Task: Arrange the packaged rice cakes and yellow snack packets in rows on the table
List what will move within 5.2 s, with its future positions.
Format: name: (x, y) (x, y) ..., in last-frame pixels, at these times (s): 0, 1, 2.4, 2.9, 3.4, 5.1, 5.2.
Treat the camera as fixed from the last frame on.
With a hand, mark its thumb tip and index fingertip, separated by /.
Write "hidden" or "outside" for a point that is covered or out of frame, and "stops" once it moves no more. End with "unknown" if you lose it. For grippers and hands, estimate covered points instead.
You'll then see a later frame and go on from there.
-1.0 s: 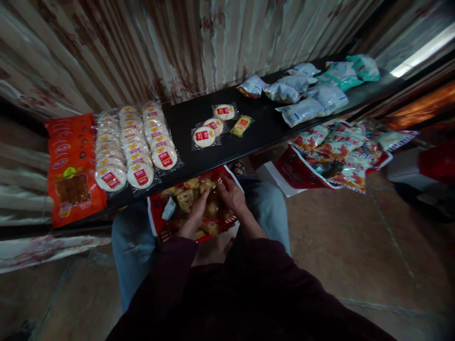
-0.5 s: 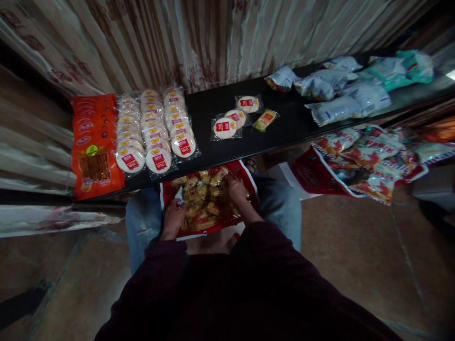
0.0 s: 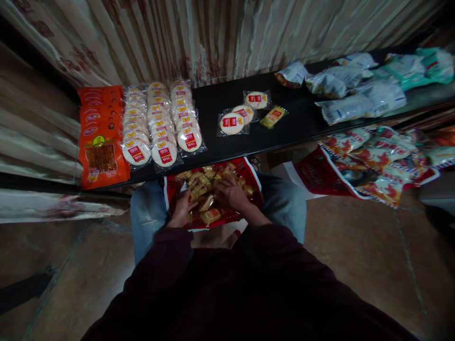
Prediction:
left hand: (188, 190)/(191, 190) (204, 217)/(201, 210) (190, 191)/(182, 184) (197, 209)/(195, 202) unknown
right hand: (217, 196)/(214, 188) (215, 198)/(213, 193) (217, 177)/(213, 182) (210, 202)/(204, 196) (208, 198)/(204, 189) unknown

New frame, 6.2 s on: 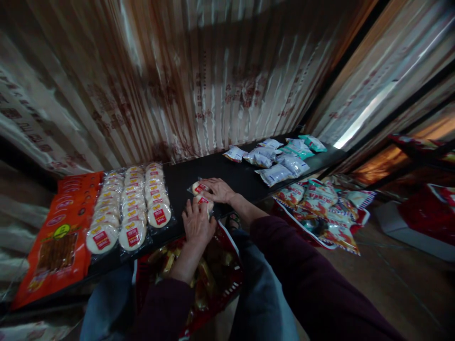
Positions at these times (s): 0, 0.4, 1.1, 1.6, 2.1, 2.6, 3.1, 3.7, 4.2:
round white rice cake packet with red label: (198, 210) (197, 215) (196, 229) (196, 269) (189, 267) (187, 283) (181, 292) (185, 282) (180, 279)
round white rice cake packet with red label: (204, 202) (202, 208) (202, 225) (200, 266) (195, 258) hidden hidden hidden (195, 261)
round white rice cake packet with red label: (200, 189) (199, 194) (197, 199) stops
left hand: (212, 219)/(205, 205) (207, 226)/(202, 208) (206, 232)/(198, 217) (202, 269)/(198, 251) (184, 263)/(180, 259) (178, 282)/(175, 279) (164, 287)/(165, 286) (171, 291)/(173, 280) (179, 291)/(178, 281)
right hand: (202, 193)/(200, 185) (201, 195)/(199, 189) (199, 210)/(193, 203) (201, 250)/(193, 240) (190, 278)/(186, 260) (193, 280)/(192, 271) (187, 307)/(184, 291) (190, 292)/(188, 280) (189, 299)/(185, 281)

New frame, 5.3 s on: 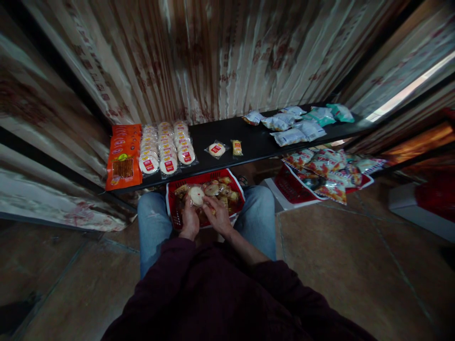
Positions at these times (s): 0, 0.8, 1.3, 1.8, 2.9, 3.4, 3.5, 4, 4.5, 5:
round white rice cake packet with red label: (196, 196) (206, 196) (204, 198) (201, 191) (194, 161) stops
left hand: (189, 196)/(195, 195) (204, 201)/(203, 195) (201, 200)/(195, 193) (198, 192)/(194, 189) (191, 174)/(186, 161) (190, 174)/(190, 163) (191, 175)/(191, 163) (193, 175)/(193, 161) stops
right hand: (205, 206)/(202, 199) (205, 205)/(204, 198) (210, 200)/(206, 198) (211, 189)/(206, 187) (202, 164)/(199, 159) (200, 162)/(197, 158) (200, 162)/(197, 158) (199, 163)/(198, 156) (200, 162)/(198, 156) (212, 160)/(210, 154)

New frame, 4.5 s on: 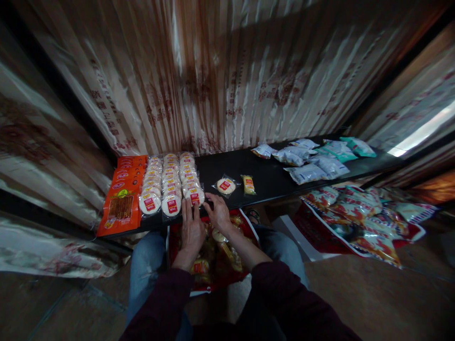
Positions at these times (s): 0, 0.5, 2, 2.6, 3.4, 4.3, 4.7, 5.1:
round white rice cake packet with red label: (225, 186) (226, 186) (225, 197) (227, 205) (220, 224) (216, 237) (223, 238) (221, 241)
left hand: (198, 221)/(197, 202) (197, 222)/(198, 204) (223, 225)/(225, 209) (224, 230)/(224, 212) (223, 247)/(223, 233) (212, 251)/(213, 246) unknown
right hand: (206, 203)/(204, 195) (219, 200)/(218, 192) (234, 206)/(234, 200) (232, 213)/(234, 207) (225, 240)/(222, 230) (223, 258)/(219, 246) (225, 255)/(224, 242) (229, 251)/(226, 245)

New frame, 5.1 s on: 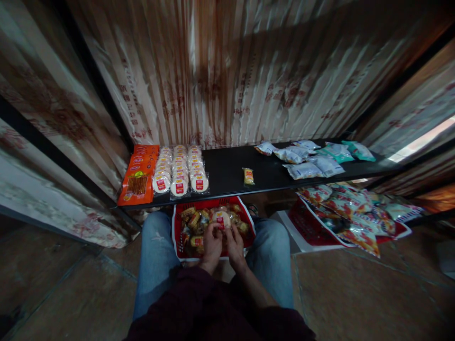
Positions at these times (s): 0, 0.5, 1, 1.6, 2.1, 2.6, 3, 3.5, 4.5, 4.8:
round white rice cake packet with red label: (220, 221) (215, 216) (189, 200) (163, 188) stops
left hand: (218, 231)/(220, 227) (205, 225)/(208, 218) (184, 214)/(185, 206) (167, 199)/(162, 189) (165, 198)/(160, 189) (166, 197)/(164, 188) (165, 194)/(165, 187) (166, 193)/(166, 186) (180, 191)/(175, 180) (180, 191)/(175, 180)
right hand: (226, 227)/(224, 224) (221, 222)/(220, 216) (194, 206)/(194, 201) (172, 193)/(171, 186) (171, 193)/(167, 186) (178, 192)/(174, 184) (177, 194)/(174, 181) (177, 191)/(173, 181) (197, 178)/(197, 168) (196, 178)/(197, 168)

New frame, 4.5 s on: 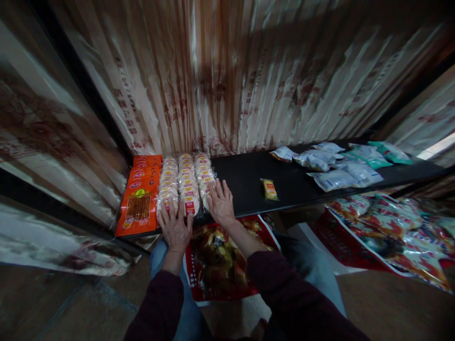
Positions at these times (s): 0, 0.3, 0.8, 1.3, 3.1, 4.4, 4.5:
round white rice cake packet with red label: (237, 239) (237, 239) (237, 239) (237, 239) (228, 280) (227, 276) (227, 273)
left hand: (189, 214)/(183, 200) (189, 214)/(183, 200) (189, 216)/(182, 202) (193, 236)/(197, 223) (224, 280)/(222, 272) (220, 274)/(218, 266) (221, 275)/(219, 268)
right hand: (210, 197)/(209, 183) (208, 196)/(207, 183) (210, 196)/(210, 183) (249, 241)/(250, 226) unknown

